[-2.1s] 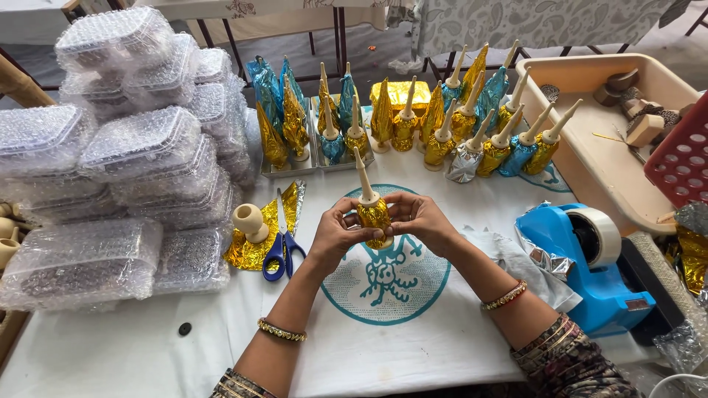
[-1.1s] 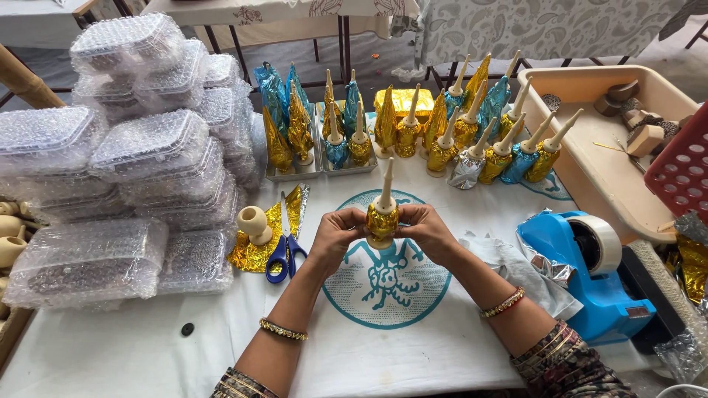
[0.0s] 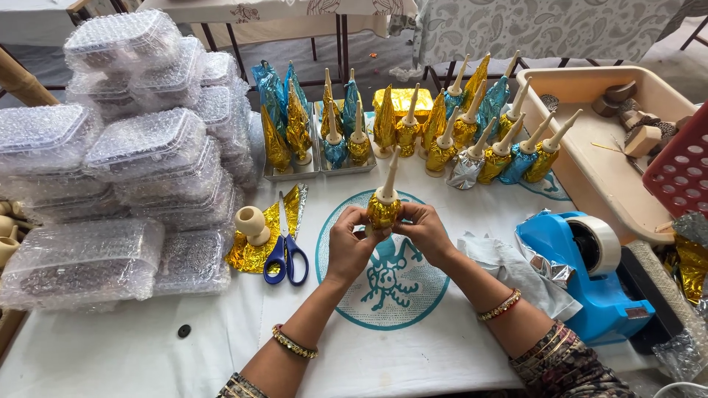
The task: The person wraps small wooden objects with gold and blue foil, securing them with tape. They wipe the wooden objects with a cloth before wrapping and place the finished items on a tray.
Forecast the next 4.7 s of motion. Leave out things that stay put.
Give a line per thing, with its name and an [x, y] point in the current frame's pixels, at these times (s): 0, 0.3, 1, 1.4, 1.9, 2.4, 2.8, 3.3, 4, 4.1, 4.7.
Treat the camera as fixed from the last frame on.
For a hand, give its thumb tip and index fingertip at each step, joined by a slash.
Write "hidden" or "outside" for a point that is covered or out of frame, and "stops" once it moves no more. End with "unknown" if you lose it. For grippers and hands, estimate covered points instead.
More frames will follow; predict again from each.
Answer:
gold foil-wrapped wooden piece with spire: [384, 207] [385, 206] [373, 205] [377, 210] [379, 212] [384, 208] [378, 216] [377, 214] [370, 214] [370, 218] [362, 211]
left hand: [390, 228]/[382, 218] [388, 228]/[383, 224] [377, 223]/[375, 219] [372, 223]/[374, 219] [372, 227]/[366, 224] [371, 224]/[371, 220] [368, 236]/[373, 221] [368, 230]/[372, 224] [362, 231]/[371, 215] [364, 235]/[377, 221] [361, 227]/[370, 214]
right hand: [390, 225]/[382, 216] [390, 222]/[383, 212] [383, 222]/[379, 211] [381, 226]/[375, 216] [381, 229]/[373, 217] [381, 228]/[375, 220] [376, 237]/[371, 231] [383, 232]/[375, 225] [382, 233]/[380, 192] [372, 244]/[378, 198] [364, 240]/[375, 209]

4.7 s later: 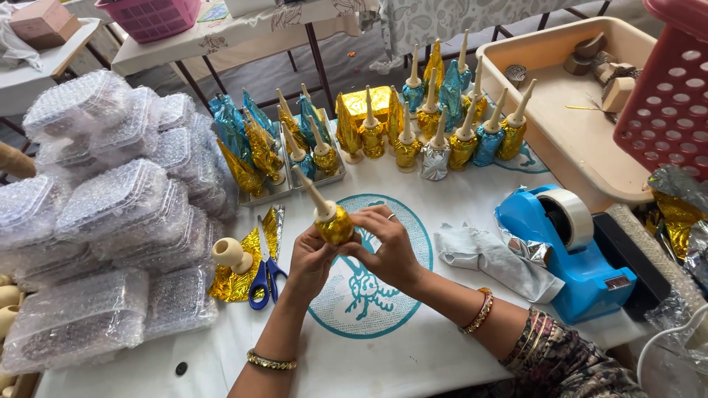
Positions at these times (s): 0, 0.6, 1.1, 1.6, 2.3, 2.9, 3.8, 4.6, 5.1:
gold foil-wrapped wooden piece with spire: [333, 224] [356, 222] [348, 217] [342, 217] [347, 229] [351, 215] [353, 218] [348, 222] [345, 214]
left hand: [336, 240]/[344, 225] [353, 242]/[347, 236] [345, 236]/[341, 230] [342, 240]/[343, 229] [346, 246]/[352, 230] [355, 237]/[353, 231] [356, 237]/[357, 227] [359, 244]/[359, 234] [356, 234]/[357, 224]
right hand: [339, 254]/[344, 222] [342, 248]/[351, 211] [352, 243]/[349, 211] [358, 238]/[350, 221] [362, 246]/[363, 238] [362, 235]/[361, 231] [364, 231]/[357, 228] [362, 231]/[374, 224] [376, 226]/[379, 216]

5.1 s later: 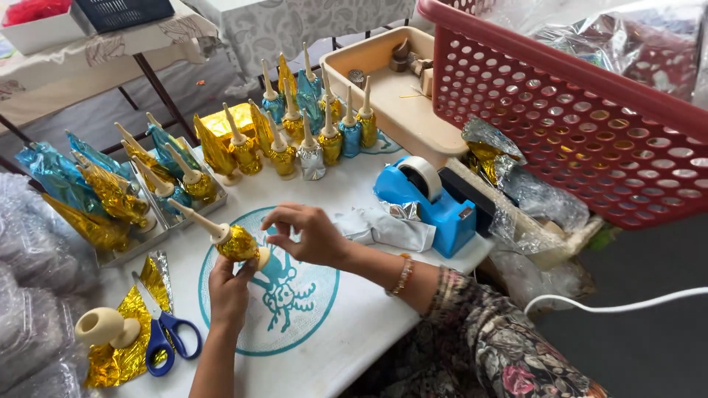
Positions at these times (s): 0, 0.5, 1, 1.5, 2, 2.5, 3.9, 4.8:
right hand: [269, 241]/[268, 230] [454, 180]/[453, 175] [445, 198]/[446, 197] [451, 194]/[455, 167] [459, 208]/[468, 192] [462, 218]/[470, 199] [264, 244]/[261, 233] [263, 246]/[257, 238]

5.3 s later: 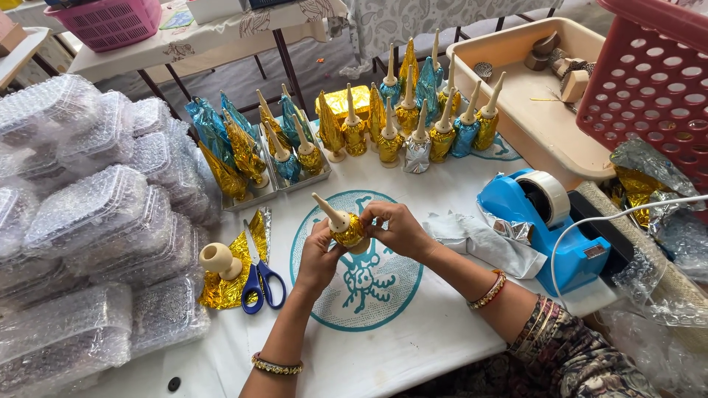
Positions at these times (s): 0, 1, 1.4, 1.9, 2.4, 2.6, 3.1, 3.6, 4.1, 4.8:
gold foil-wrapped wooden piece with spire: [346, 229] [339, 225] [341, 230] [339, 233] [337, 222] [339, 219] [347, 221] [351, 230] [344, 152] [334, 152]
left hand: [354, 243]/[358, 235] [362, 243]/[354, 231] [358, 246]/[353, 232] [357, 248]/[352, 232] [358, 241]/[346, 228] [354, 243]/[348, 230] [359, 240]/[341, 207] [366, 256]/[342, 207] [347, 221]/[323, 199] [345, 230]/[331, 207]
right hand: [362, 231]/[362, 226] [361, 229]/[356, 222] [361, 234]/[358, 220] [360, 236]/[356, 232] [354, 251]/[351, 238] [351, 256]/[350, 238] [355, 242]/[349, 232] [349, 245]/[347, 217] [338, 159]/[345, 134] [353, 172]/[360, 150]

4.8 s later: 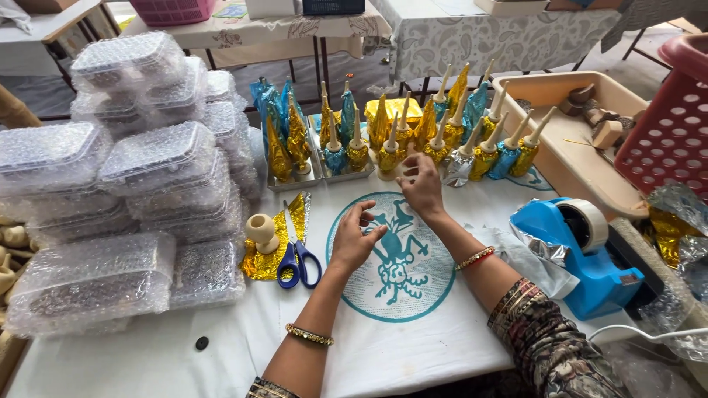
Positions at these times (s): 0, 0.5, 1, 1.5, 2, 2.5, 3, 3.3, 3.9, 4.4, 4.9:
left hand: [387, 229]/[375, 205] [388, 232]/[377, 209] [387, 233]/[377, 210] [388, 234]/[378, 212] [387, 236]/[378, 214] [388, 236]/[379, 214] [387, 237]/[380, 216] [389, 237]/[381, 216] [387, 238]/[379, 216] [379, 233]/[376, 215] [376, 238]/[380, 221]
right hand: [397, 178]/[408, 157] [391, 184]/[391, 170] [380, 207]/[378, 175] [382, 204]/[385, 180] [371, 205]/[373, 182] [367, 200]/[371, 175] [373, 203]/[373, 180] [371, 198]/[373, 176] [372, 202]/[381, 174] [379, 214]/[375, 194] [382, 218]/[378, 198]

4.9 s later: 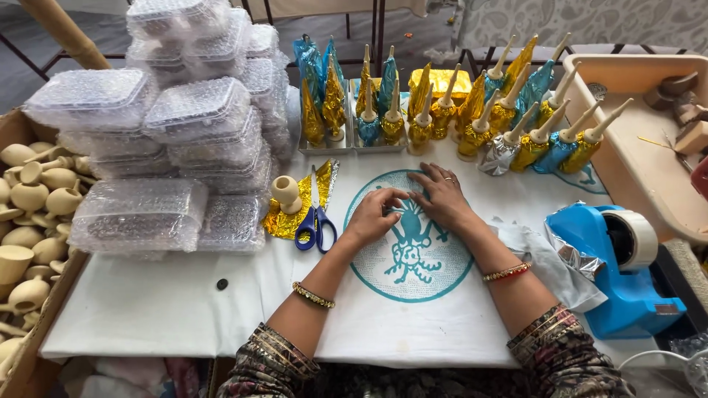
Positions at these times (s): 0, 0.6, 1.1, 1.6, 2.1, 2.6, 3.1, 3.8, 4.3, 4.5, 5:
bare wooden goblet-shaped piece: [287, 193] [283, 188] [281, 183] [380, 205] [415, 193] [413, 192] [395, 198] [403, 200] [409, 201] [412, 202] hidden
pale grey wiping cloth: [547, 262] [547, 262] [547, 262] [547, 262] [547, 262] [547, 262] [543, 217] [407, 191] [433, 182] [421, 186] [446, 181]
left hand: [400, 214]/[406, 197] [337, 157]/[330, 168] [300, 188]/[280, 169] [390, 200]/[385, 190] [336, 173]/[345, 180] [433, 209]/[427, 204] [519, 221]/[518, 200] [409, 174]/[406, 183] [435, 179]/[427, 182] [418, 172]/[429, 184] [443, 185]/[446, 166]
right hand: [410, 194]/[410, 173] [412, 197]/[409, 178] [412, 200]/[408, 183] [377, 226]/[375, 181] [393, 203]/[399, 192] [397, 216]/[406, 182] [389, 215]/[389, 192] [404, 208]/[404, 198] [409, 210]/[411, 210] [411, 208]/[406, 197] [430, 178]/[420, 169]

